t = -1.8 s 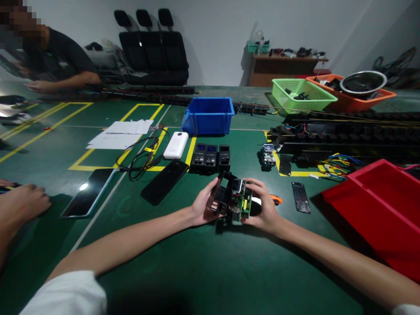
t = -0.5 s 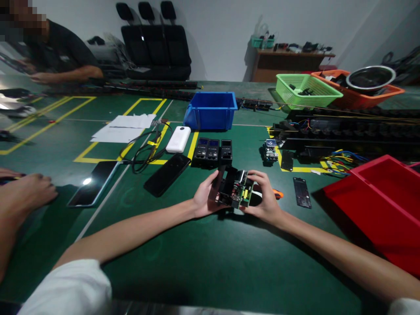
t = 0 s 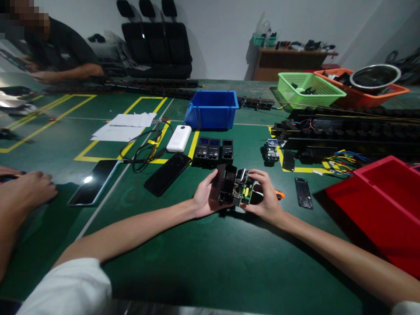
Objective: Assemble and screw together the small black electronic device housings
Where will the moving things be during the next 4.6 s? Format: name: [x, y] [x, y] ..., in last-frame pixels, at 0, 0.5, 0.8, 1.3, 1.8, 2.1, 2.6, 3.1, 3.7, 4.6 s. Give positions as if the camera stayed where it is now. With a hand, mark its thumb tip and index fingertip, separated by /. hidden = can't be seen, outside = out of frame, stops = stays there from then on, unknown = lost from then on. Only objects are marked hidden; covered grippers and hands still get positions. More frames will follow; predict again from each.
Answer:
left hand: [219, 172]/[237, 179] [218, 171]/[236, 175] [217, 170]/[235, 174] [216, 170]/[235, 173] [216, 169]/[234, 172] stops
right hand: [240, 204]/[248, 177] [239, 206]/[248, 177] [240, 205]/[248, 177] [240, 204]/[248, 176] [241, 202]/[249, 176] [242, 200]/[250, 174] [245, 200]/[251, 173] stops

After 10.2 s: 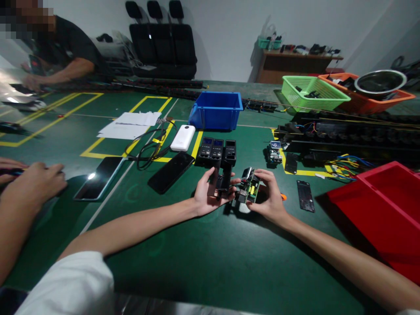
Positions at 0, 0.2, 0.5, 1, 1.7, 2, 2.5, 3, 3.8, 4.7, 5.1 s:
black plastic device housing: [222, 180] [222, 180] [222, 181] [223, 181] [227, 185] [229, 185] [230, 186] [231, 189] [230, 189] [233, 191] [234, 190]
green circuit board assembly: [249, 186] [249, 187] [248, 187] [250, 186] [248, 186] [247, 186] [245, 188] [244, 191] stops
left hand: [217, 169]/[234, 174] [216, 169]/[234, 174] [217, 169]/[234, 174] [217, 170]/[235, 174] [226, 174]/[241, 180] [226, 175]/[241, 180] [228, 176]/[241, 179] [230, 179]/[242, 181] [234, 184]/[239, 183] [237, 187]/[242, 182] [236, 186]/[243, 183]
right hand: [248, 201]/[254, 176] [248, 200]/[254, 176] [248, 200]/[254, 175] [248, 199]/[256, 174] [246, 201]/[253, 176] [245, 200]/[252, 175] [243, 203]/[249, 174] [242, 206]/[249, 180] [244, 205]/[247, 179] [241, 207]/[245, 184] [241, 205]/[245, 180]

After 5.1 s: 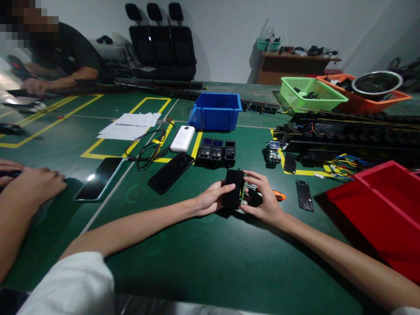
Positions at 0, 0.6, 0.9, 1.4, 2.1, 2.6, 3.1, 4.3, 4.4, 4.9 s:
left hand: [236, 185]/[243, 182] [234, 183]/[244, 183] [234, 182]/[244, 183] [235, 184]/[244, 182] [235, 186]/[243, 182] [237, 191]/[241, 181] [240, 196]/[240, 181] [244, 206]/[236, 186] stops

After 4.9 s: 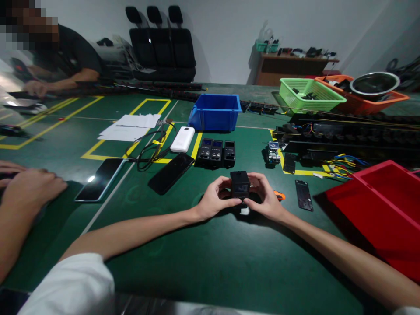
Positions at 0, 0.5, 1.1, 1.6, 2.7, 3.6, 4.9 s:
right hand: [244, 200]/[247, 177] [243, 205]/[244, 183] [243, 206]/[244, 187] [243, 205]/[244, 188] [241, 208]/[242, 191] [242, 206]/[243, 190] [245, 203]/[244, 188]

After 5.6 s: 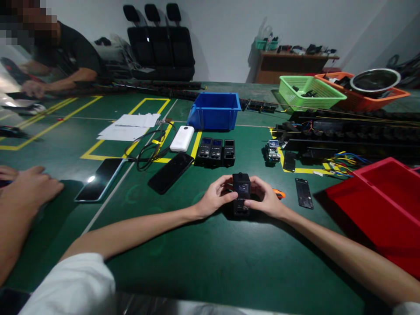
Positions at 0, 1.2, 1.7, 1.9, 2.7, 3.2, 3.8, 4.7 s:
left hand: [239, 194]/[239, 179] [236, 189]/[236, 183] [240, 193]/[236, 188] [239, 194]/[236, 188] [240, 197]/[237, 179] [241, 200]/[238, 184] [241, 202]/[238, 178] [240, 200]/[237, 180]
right hand: [244, 204]/[244, 188] [243, 201]/[239, 183] [244, 198]/[243, 188] [244, 198]/[243, 187] [244, 197]/[246, 176] [244, 199]/[244, 176] [244, 200]/[245, 185] [240, 201]/[243, 185]

